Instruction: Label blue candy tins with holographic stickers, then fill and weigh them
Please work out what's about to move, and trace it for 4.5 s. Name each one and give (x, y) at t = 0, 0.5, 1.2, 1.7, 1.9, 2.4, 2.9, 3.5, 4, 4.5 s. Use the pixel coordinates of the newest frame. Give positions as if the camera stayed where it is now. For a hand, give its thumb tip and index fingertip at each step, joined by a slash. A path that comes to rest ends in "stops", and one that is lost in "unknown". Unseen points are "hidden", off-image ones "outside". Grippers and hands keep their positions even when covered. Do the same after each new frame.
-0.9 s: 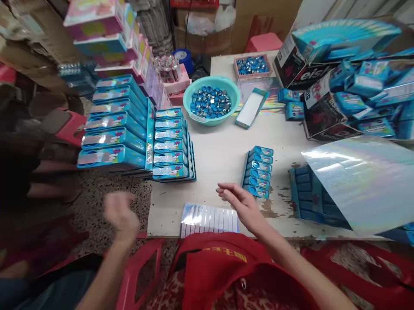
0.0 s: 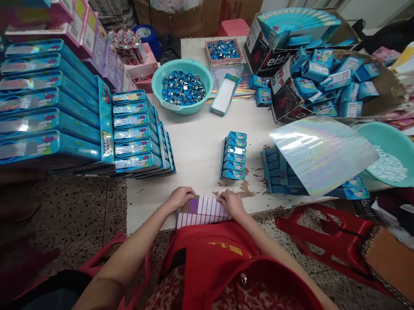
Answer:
left hand: (192, 197)/(193, 200) (190, 195)/(190, 199) (209, 195)/(210, 195) (225, 170)/(228, 168) (222, 171)/(223, 167) (203, 189)/(199, 190) (184, 198)/(183, 202) (195, 193)/(196, 192) (221, 161)/(224, 161) (220, 159)/(219, 158)
right hand: (218, 199)/(218, 200) (196, 207)/(192, 198) (214, 195)/(216, 199) (237, 173)/(237, 175) (238, 172)/(244, 172) (240, 183)/(242, 180) (192, 201)/(190, 198) (201, 197)/(204, 200) (242, 165)/(242, 168) (242, 165)/(230, 166)

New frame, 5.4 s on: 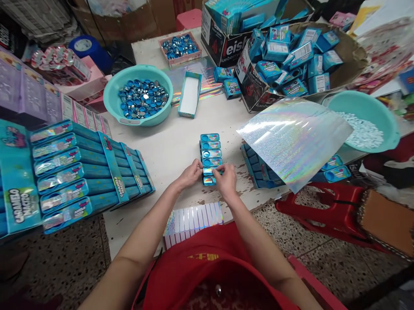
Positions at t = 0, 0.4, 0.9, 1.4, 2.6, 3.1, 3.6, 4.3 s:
left hand: (202, 170)/(202, 168) (204, 190)/(200, 179) (164, 223)/(162, 228) (164, 217)/(161, 224) (200, 164)/(200, 160) (175, 206)/(175, 203) (162, 222)/(162, 217) (163, 226)/(163, 222)
right hand: (216, 170)/(219, 170) (219, 168)/(224, 167) (179, 216)/(176, 213) (171, 225)/(170, 222) (216, 161)/(220, 159) (212, 179)/(213, 174) (169, 223)/(166, 220) (164, 224)/(165, 222)

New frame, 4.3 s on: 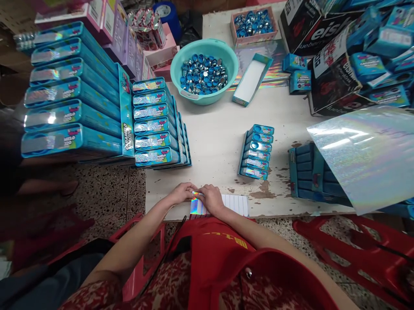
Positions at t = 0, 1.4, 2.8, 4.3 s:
partly used holographic sticker sheet: (217, 206) (217, 205) (225, 201) (232, 209)
left hand: (197, 195)/(196, 191) (193, 191)/(192, 195) (248, 148)/(249, 147) (232, 203)/(229, 199)
right hand: (196, 193)/(197, 192) (200, 189)/(198, 190) (260, 149)/(258, 151) (245, 209)/(244, 208)

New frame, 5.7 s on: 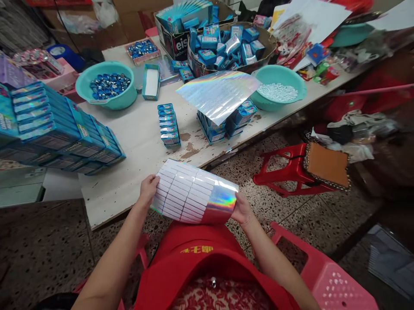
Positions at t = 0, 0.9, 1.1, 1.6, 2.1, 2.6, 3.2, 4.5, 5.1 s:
partly used holographic sticker sheet: (193, 195) (241, 204) (245, 202) (237, 211) (227, 194) (219, 201) (153, 189) (149, 169) (147, 162)
left hand: (160, 176)/(160, 178) (248, 202)/(247, 194) (253, 200)/(252, 192) (235, 192)/(234, 194) (228, 180)/(227, 183) (199, 176)/(197, 179) (129, 181)/(132, 182) (165, 159)/(167, 163) (155, 122)/(157, 128)
right hand: (230, 191)/(222, 188) (261, 204)/(253, 198) (262, 203)/(256, 196) (259, 200)/(272, 186) (244, 184)/(244, 182) (241, 177)/(242, 179) (175, 168)/(175, 168) (169, 165)/(170, 166) (158, 117)/(161, 121)

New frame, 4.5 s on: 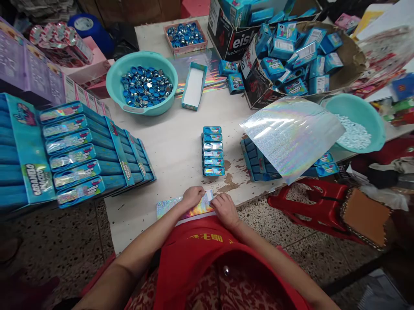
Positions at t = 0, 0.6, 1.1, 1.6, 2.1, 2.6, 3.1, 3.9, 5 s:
left hand: (203, 192)/(204, 196) (210, 161)/(209, 165) (201, 136)/(202, 133) (201, 135)/(202, 131) (204, 136)/(201, 138) (201, 197)/(199, 193) (198, 191)/(200, 194) (201, 162)/(202, 164) (200, 130)/(199, 126)
right hand: (211, 205)/(210, 205) (215, 156)/(216, 158) (213, 135)/(212, 135) (213, 133)/(212, 136) (214, 135)/(220, 133) (219, 174)/(214, 169) (206, 201)/(203, 196) (215, 157)/(218, 159) (214, 128)/(219, 124)

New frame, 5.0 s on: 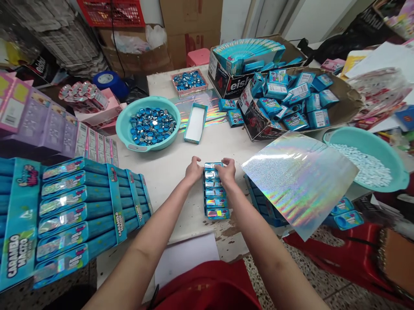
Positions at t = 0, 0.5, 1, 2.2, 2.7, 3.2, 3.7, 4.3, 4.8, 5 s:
display tray of blue candy tins: (215, 191) (214, 192) (185, 212) hidden (145, 303) stops
partly used holographic sticker sheet: (188, 257) (188, 257) (188, 257) (176, 288) (207, 278) (243, 254) (243, 250) stops
large full holographic sheet: (301, 178) (301, 178) (301, 178) (301, 178) (301, 178) (301, 178) (314, 189) (345, 154) (324, 100) (364, 96)
left hand: (203, 167)/(201, 162) (213, 177)/(205, 169) (183, 198)/(181, 188) unknown

